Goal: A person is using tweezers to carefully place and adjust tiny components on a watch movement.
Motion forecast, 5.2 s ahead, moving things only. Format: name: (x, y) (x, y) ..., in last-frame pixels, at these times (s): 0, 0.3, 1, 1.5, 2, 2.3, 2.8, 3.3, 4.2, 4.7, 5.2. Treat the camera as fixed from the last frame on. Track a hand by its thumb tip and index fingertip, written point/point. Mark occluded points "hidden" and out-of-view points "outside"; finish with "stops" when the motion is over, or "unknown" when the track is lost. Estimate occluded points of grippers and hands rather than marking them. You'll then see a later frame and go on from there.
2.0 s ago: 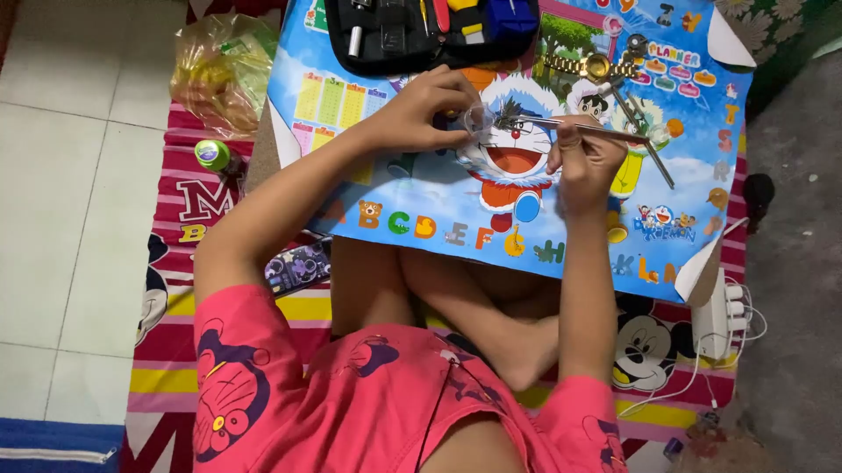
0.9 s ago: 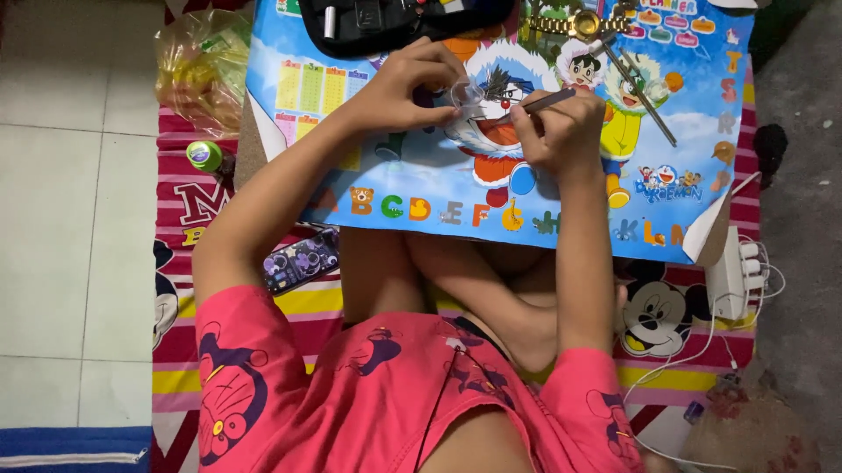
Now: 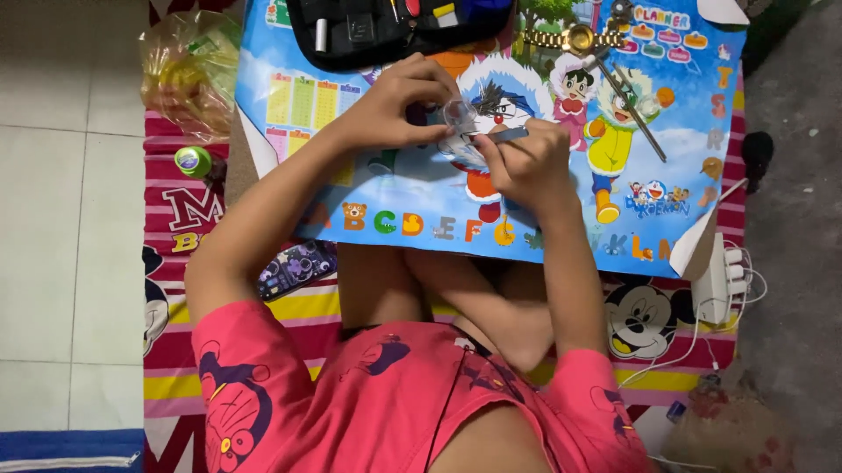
metal tweezers: (495, 137) (508, 142) (507, 132) (515, 132) (554, 122) (559, 113) (522, 169) (511, 165) (508, 159) (554, 143) (562, 93)
right hand: (486, 133)/(497, 155) (503, 127)/(508, 156) (501, 131)/(505, 138) (504, 129)/(501, 134) (538, 118)/(526, 111) (545, 109)/(530, 107) (513, 189)/(510, 186) (499, 184)/(500, 181) (497, 175)/(499, 172) (521, 159)/(521, 161) (534, 93)/(529, 111)

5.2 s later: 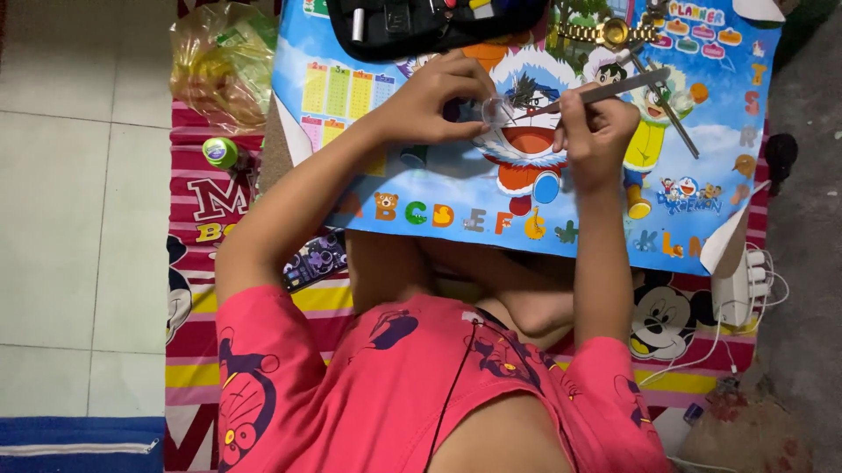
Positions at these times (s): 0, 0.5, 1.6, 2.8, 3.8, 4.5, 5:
metal tweezers: (595, 95) (574, 90) (562, 92) (537, 154) (554, 131) stops
small clear plastic container: (496, 113) (497, 112) (497, 118) (503, 113) (507, 119) (501, 128) (502, 129)
left hand: (480, 131)/(484, 111) (482, 132)/(484, 108) (489, 137)/(499, 106) (491, 125)/(507, 89) (490, 132)/(508, 101) (502, 141)/(506, 113) (500, 142)/(507, 113)
right hand: (566, 94)/(559, 112) (545, 92)/(538, 114) (534, 92)/(528, 119) (525, 127)/(523, 144) (536, 117)/(535, 136) (526, 117)/(526, 148) (527, 114)/(526, 144)

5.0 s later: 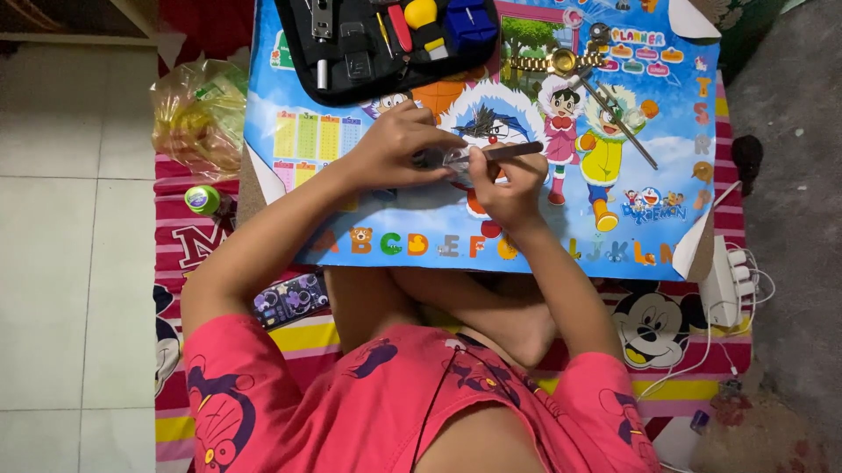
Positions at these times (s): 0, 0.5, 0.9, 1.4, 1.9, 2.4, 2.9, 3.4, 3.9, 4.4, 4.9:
metal tweezers: (497, 154) (497, 155) (499, 154) (500, 152) (505, 145) (509, 151) (516, 143) (498, 146) (515, 150) (509, 154) (509, 161)
left hand: (456, 172)/(460, 146) (452, 166)/(474, 112) (449, 168)/(468, 120) (450, 164)/(461, 149) (456, 167)/(464, 149) (447, 162)/(469, 129) (453, 174)/(461, 142) (452, 161)/(465, 134) (447, 162)/(462, 132) stops
right hand: (474, 145)/(479, 173) (469, 145)/(473, 167) (473, 144)/(474, 166) (471, 143)/(475, 170) (478, 136)/(480, 165) (483, 140)/(485, 171) (492, 140)/(493, 174) (473, 137)/(483, 169) (492, 144)/(494, 166) (480, 147)/(483, 162) (482, 150)/(483, 160)

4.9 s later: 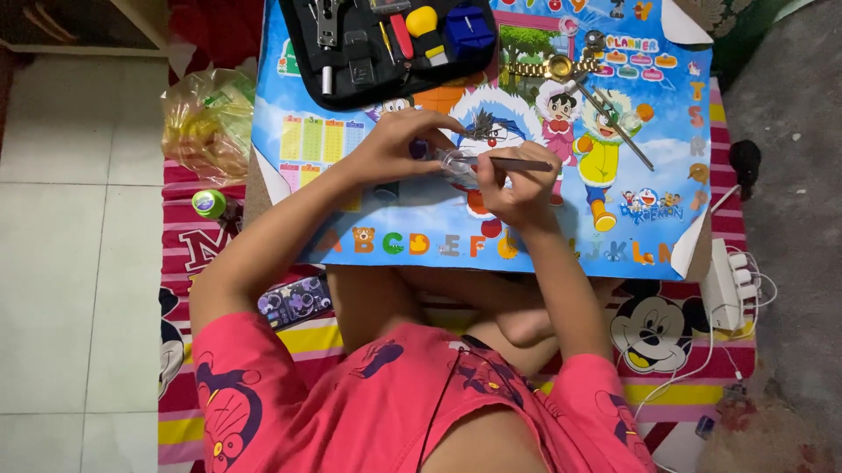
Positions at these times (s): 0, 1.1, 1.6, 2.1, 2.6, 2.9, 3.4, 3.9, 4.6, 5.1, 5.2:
metal tweezers: (507, 163) (507, 158) (501, 163) (495, 160) (492, 160) (504, 156) (516, 129) (528, 127) (505, 171) (492, 180) (511, 171)
small clear plastic container: (455, 163) (456, 164) (455, 160) (453, 159) (451, 158) (457, 160) (449, 147) stops
left hand: (447, 165)/(459, 130) (446, 167)/(460, 131) (450, 166)/(462, 128) (449, 165)/(460, 127) (449, 164)/(459, 128) (441, 169)/(458, 128) (445, 163)/(452, 115) stops
right hand: (479, 153)/(481, 163) (479, 148)/(479, 161) (473, 150)/(476, 162) (470, 152)/(472, 160) (471, 148)/(478, 172) (482, 148)/(483, 162) (507, 119)/(506, 138) (515, 128)/(517, 135) (488, 176)/(498, 184) (478, 181)/(499, 199) (495, 174)/(500, 181)

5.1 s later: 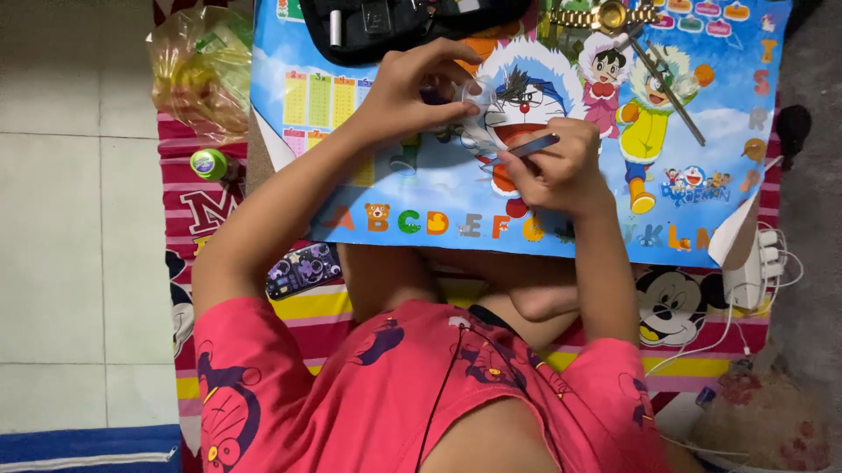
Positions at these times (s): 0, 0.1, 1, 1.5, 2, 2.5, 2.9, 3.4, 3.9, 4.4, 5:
metal tweezers: (524, 150) (548, 140) (617, 105) (603, 105) (579, 118) (565, 103) (571, 97) (572, 96) (576, 88) (618, 89) (578, 90)
small clear plastic container: (478, 96) (480, 103) (485, 102) stops
left hand: (474, 113)/(478, 62) (476, 116)/(481, 66) (477, 121)/(485, 77) (482, 121)/(489, 76) (478, 127)/(489, 84) stops
right hand: (508, 150)/(530, 173) (528, 142)/(533, 151) (601, 101)/(600, 131) (593, 100)/(594, 131) (554, 114)/(554, 113) (552, 98)/(552, 102) (563, 93)/(559, 102) (557, 96)/(563, 111) (556, 89)/(561, 113) (604, 86)/(587, 101) (562, 88)/(561, 124)

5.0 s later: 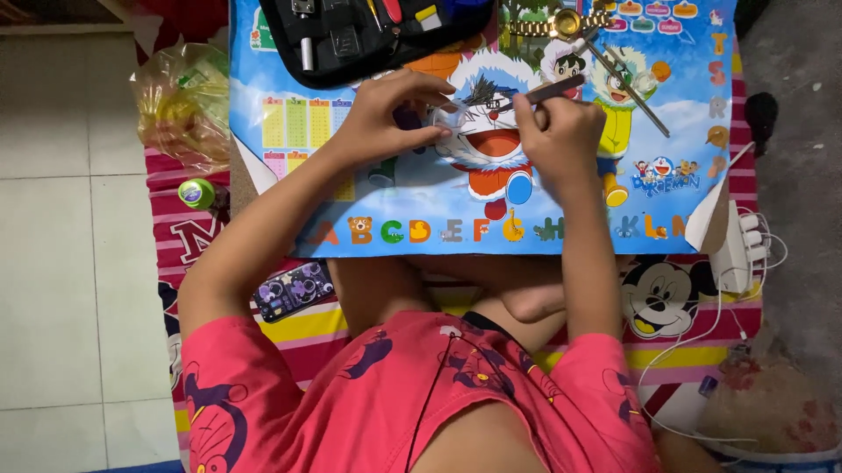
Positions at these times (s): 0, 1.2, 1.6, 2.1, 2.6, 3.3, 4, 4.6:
metal tweezers: (538, 95) (561, 105) (547, 104) (538, 99) (527, 98) (532, 93) (556, 105) (537, 102)
right hand: (523, 94)/(526, 127) (541, 101)/(535, 111) (522, 104)/(523, 130) (528, 95)/(529, 112) (517, 95)/(516, 100) (520, 93)/(523, 99) (528, 101)/(530, 117) (528, 99)/(533, 111)

